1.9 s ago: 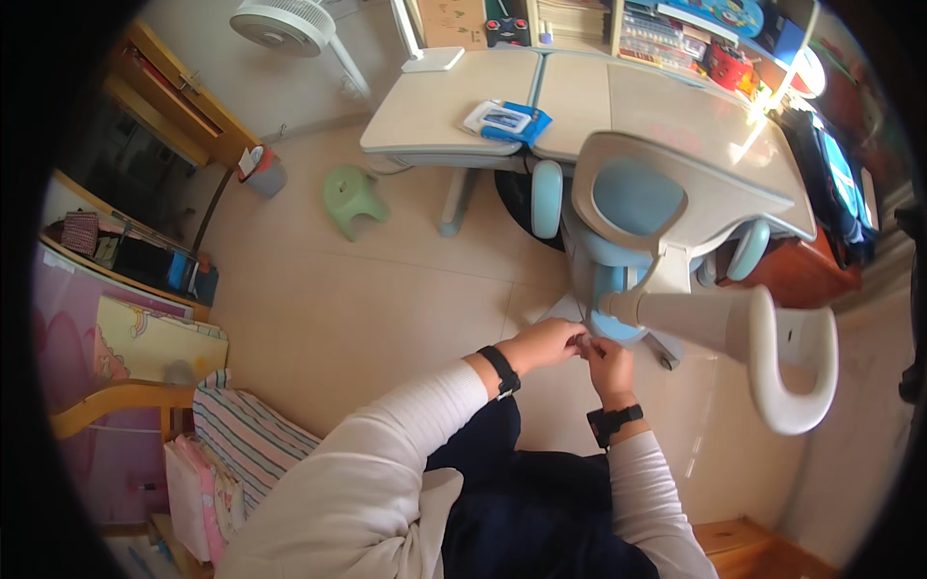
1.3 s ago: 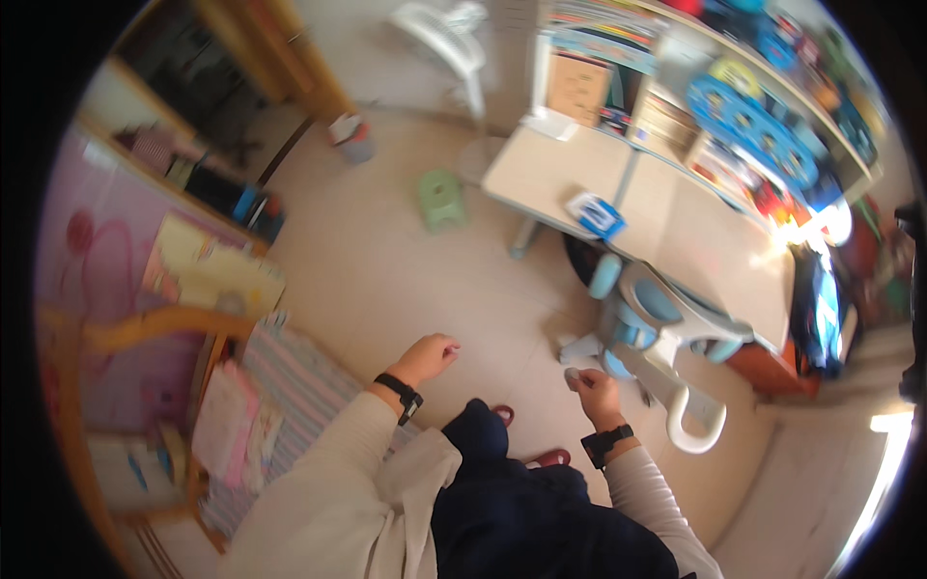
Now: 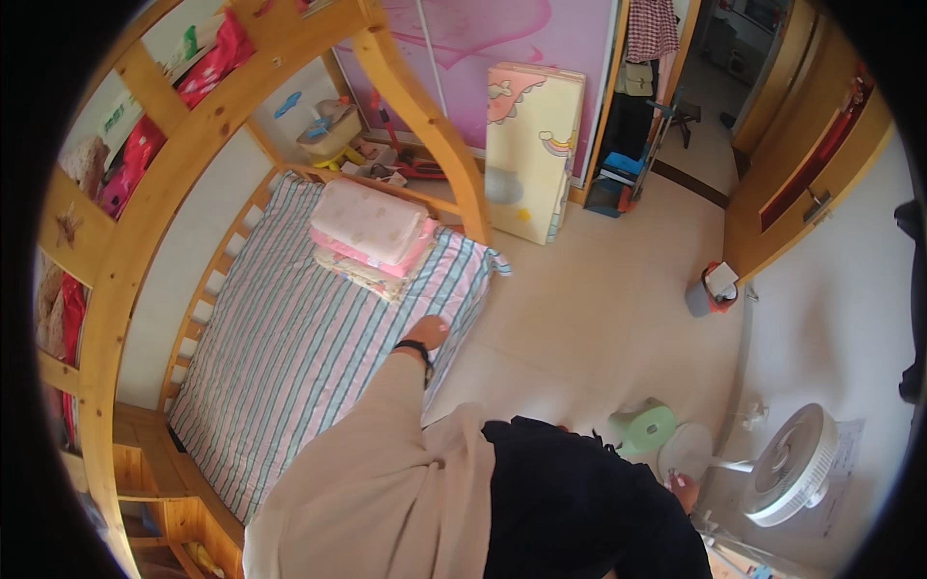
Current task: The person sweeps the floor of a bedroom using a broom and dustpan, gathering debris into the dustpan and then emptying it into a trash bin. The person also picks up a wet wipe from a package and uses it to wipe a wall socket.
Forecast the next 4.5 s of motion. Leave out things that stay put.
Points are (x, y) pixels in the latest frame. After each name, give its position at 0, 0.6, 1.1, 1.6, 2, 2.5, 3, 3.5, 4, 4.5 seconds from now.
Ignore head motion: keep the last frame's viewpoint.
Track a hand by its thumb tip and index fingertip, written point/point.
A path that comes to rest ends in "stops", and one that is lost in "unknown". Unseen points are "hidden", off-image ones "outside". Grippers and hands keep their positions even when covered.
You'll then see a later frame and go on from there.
crumpled wet wipe: (672, 476) (705, 361) (742, 291) (744, 275) (728, 259) (728, 259) (728, 259) (728, 259) hidden hidden
left hand: (446, 330)/(440, 331) (459, 305)/(455, 303) (662, 207)/(661, 208) (728, 208)/(728, 209) (742, 191)/(747, 191) (759, 191)/(767, 193) (748, 190)/(755, 192) (782, 228)/(787, 235) (810, 316)/(814, 326) (803, 380)/(802, 390)
right hand: (672, 478)/(676, 478) (711, 356)/(716, 359) (749, 286)/(752, 288) (753, 270)/(754, 269) (776, 255)/(777, 257) (788, 258)/(788, 263) (798, 292)/(798, 298) (796, 340)/(794, 345) (749, 382)/(745, 388) (702, 301)/(695, 304)

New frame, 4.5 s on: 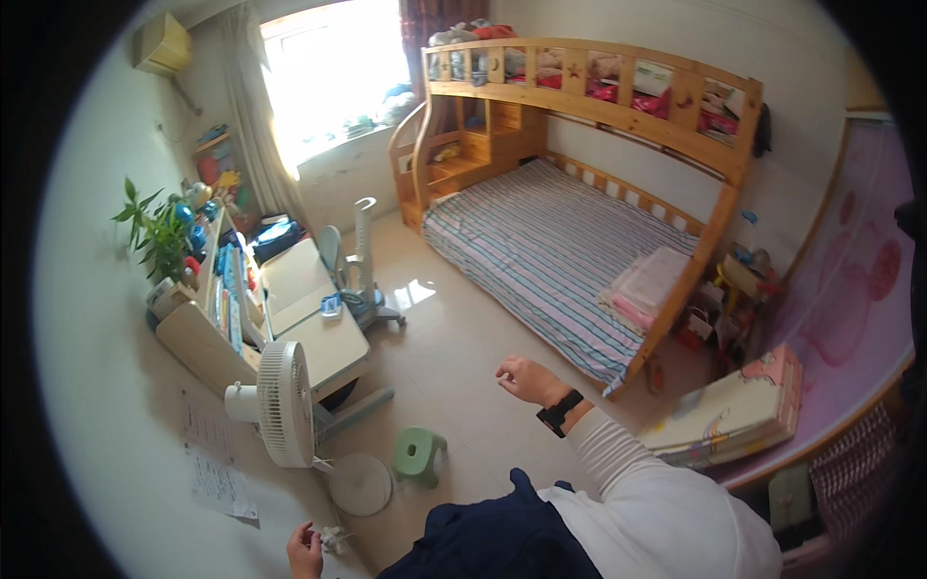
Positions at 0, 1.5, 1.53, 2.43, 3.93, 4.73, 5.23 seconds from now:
folded yellow and pink play mat: (745, 413) (745, 413) (745, 413) (745, 413) (755, 397) (737, 368) (775, 273)
left hand: (314, 536)/(308, 525) (514, 381)/(519, 379) (518, 378)/(522, 376) (528, 381)/(531, 379) (742, 400)/(744, 386) (731, 365)/(721, 357) (770, 267)/(765, 251)
right hand: (502, 381)/(503, 377) (739, 500)/(741, 498) (739, 502)/(741, 500) (727, 518)/(730, 516) (783, 426)/(788, 443) (754, 381)/(752, 381) (801, 278)/(795, 272)

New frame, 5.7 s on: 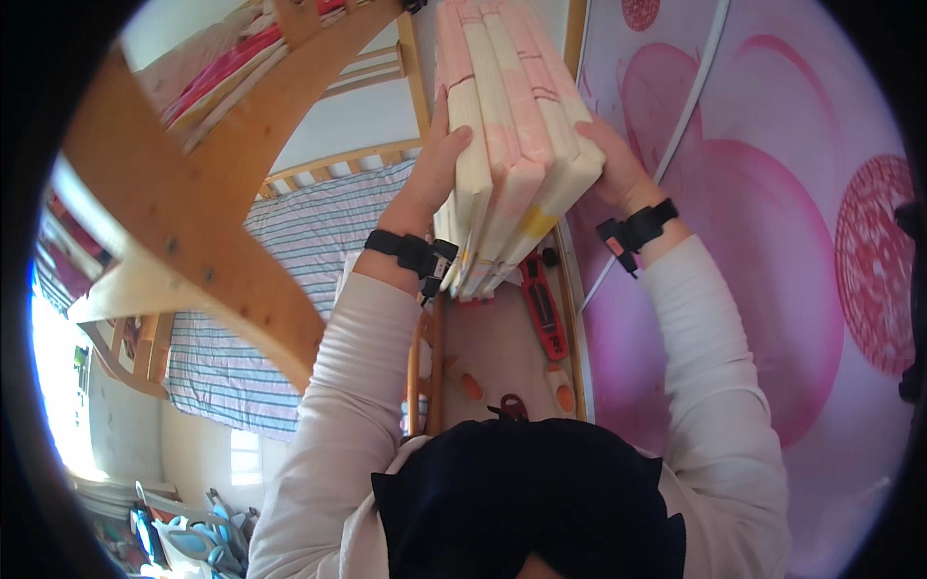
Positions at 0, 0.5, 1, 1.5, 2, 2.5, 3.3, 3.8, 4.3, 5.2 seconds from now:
folded yellow and pink play mat: (507, 145) (527, 160) (533, 153) (528, 185) (521, 188) (483, 259) stops
beige slipper with orange insole: (465, 381) (465, 381) (465, 381) (465, 381) (465, 381) (465, 381) (465, 381) (460, 381) (461, 357) (453, 341)
beige slipper with orange insole: (561, 389) (561, 389) (561, 389) (561, 389) (561, 389) (561, 389) (561, 389) (542, 373) (489, 336) (476, 340)
left hand: (470, 131)/(451, 86) (525, 144)/(504, 118) (535, 136)/(516, 125) (509, 211)/(492, 181) (475, 269)/(462, 227) (472, 320)/(466, 287) (479, 405)/(474, 392) (470, 399)/(461, 392) (475, 382)/(455, 369) (463, 389)/(453, 371)
right hand: (580, 125)/(555, 102) (587, 145)/(573, 132) (598, 151)/(597, 146) (595, 174)/(610, 165) (591, 249)/(598, 238) (573, 328)/(574, 327) (557, 406)/(558, 405) (543, 386)/(539, 377) (483, 361)/(483, 348) (509, 360)/(508, 354)

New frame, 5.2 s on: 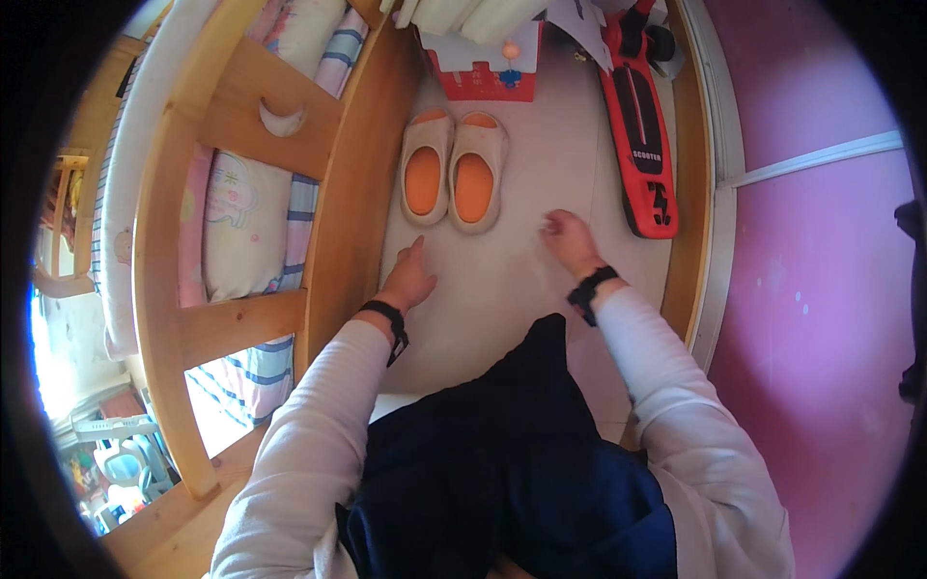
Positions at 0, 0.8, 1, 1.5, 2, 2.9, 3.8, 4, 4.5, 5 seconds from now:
left hand: (430, 277)/(418, 235) (403, 344)/(404, 337) (411, 342)/(407, 339) (412, 336)/(410, 335) (400, 418)/(396, 414) outside outside outside outside outside
right hand: (543, 234)/(545, 220) (587, 275)/(589, 273) (587, 284)/(588, 283) (542, 334)/(544, 330) (591, 460)/(595, 457) outside outside outside outside outside

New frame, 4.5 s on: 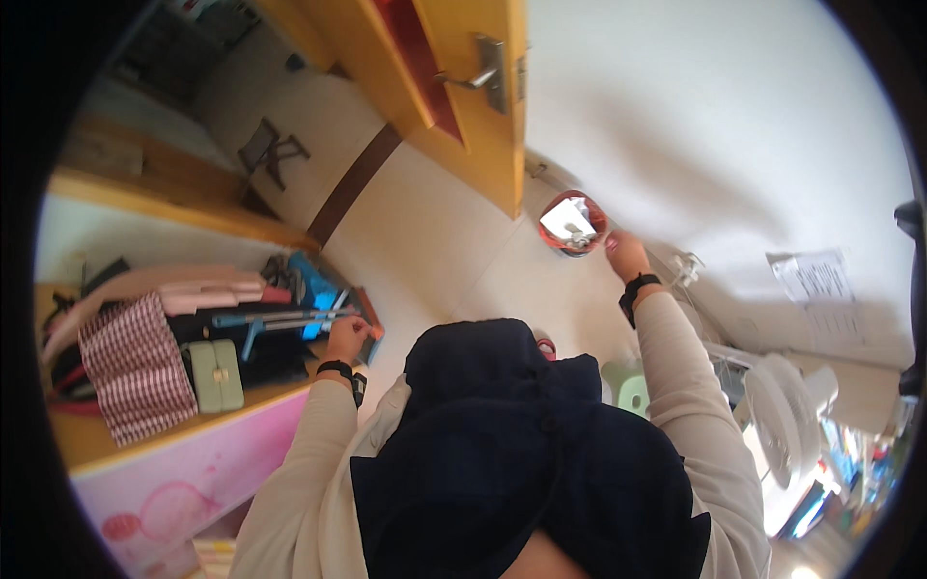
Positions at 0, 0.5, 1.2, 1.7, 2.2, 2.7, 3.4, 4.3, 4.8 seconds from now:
long-handled broom: (309, 314) (309, 314) (309, 314) (319, 312) (326, 309) (354, 382) (331, 415) (326, 459) (335, 474)
gray and orange long-handled dustpan: (362, 321) (362, 321) (362, 321) (344, 344) (369, 379) (419, 463) (425, 503) (422, 509) (400, 517)
left hand: (369, 329)/(366, 328) (370, 405)/(365, 405) (284, 328)/(264, 319) (322, 314)/(317, 315) (324, 315)/(324, 321) (370, 389)/(374, 393) (435, 514)/(435, 530) (467, 532)/(484, 558) (431, 538)/(438, 530)
right hand: (608, 246)/(609, 242) (579, 242)/(578, 236) (284, 291)/(274, 275) (291, 304)/(308, 304) (300, 310)/(305, 307) (355, 387)/(354, 382) (337, 404)/(338, 407) (324, 447)/(325, 441) (322, 464)/(324, 459)

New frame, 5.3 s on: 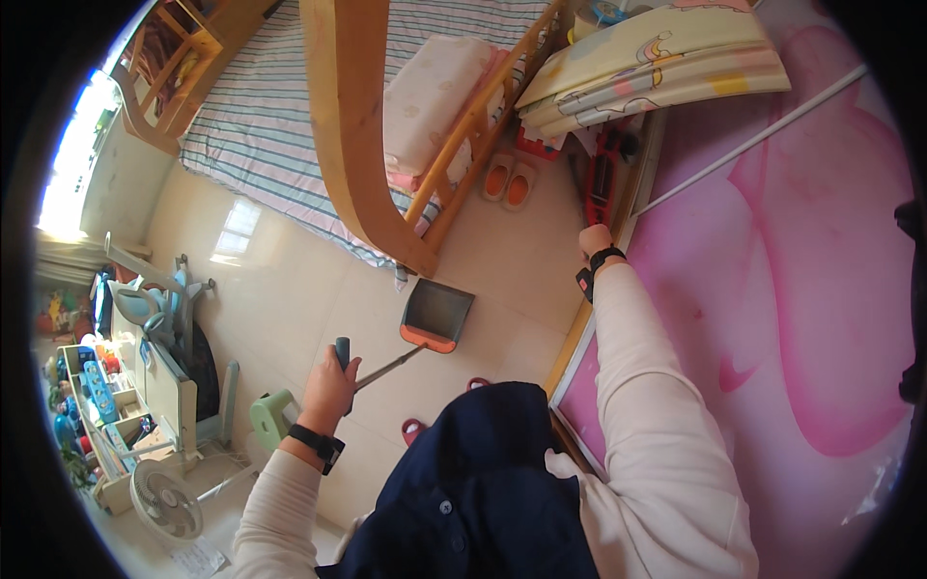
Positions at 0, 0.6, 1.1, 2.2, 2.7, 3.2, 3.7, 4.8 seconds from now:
long-handled broom: (584, 203) (544, 260) (510, 285) (460, 388) (477, 353) (444, 389) (403, 377) (377, 377)
gray and orange long-handled dustpan: (436, 316) (425, 313) (408, 334) (384, 399) (377, 414) (373, 416) (349, 441) (347, 457)
left hand: (357, 361)/(339, 360) (376, 331)/(359, 337) (390, 351)/(373, 353) (344, 389)/(345, 376) (325, 414)/(326, 405) (326, 417)/(326, 412) (297, 463)/(297, 462) (310, 483)/(311, 482)
right hand: (581, 246)/(583, 251) (546, 335)/(554, 329) (546, 359)/(546, 348) (539, 458)/(536, 440) (511, 414)/(511, 407) (524, 448)/(519, 429) (447, 421)/(448, 417) (441, 408)/(439, 401)

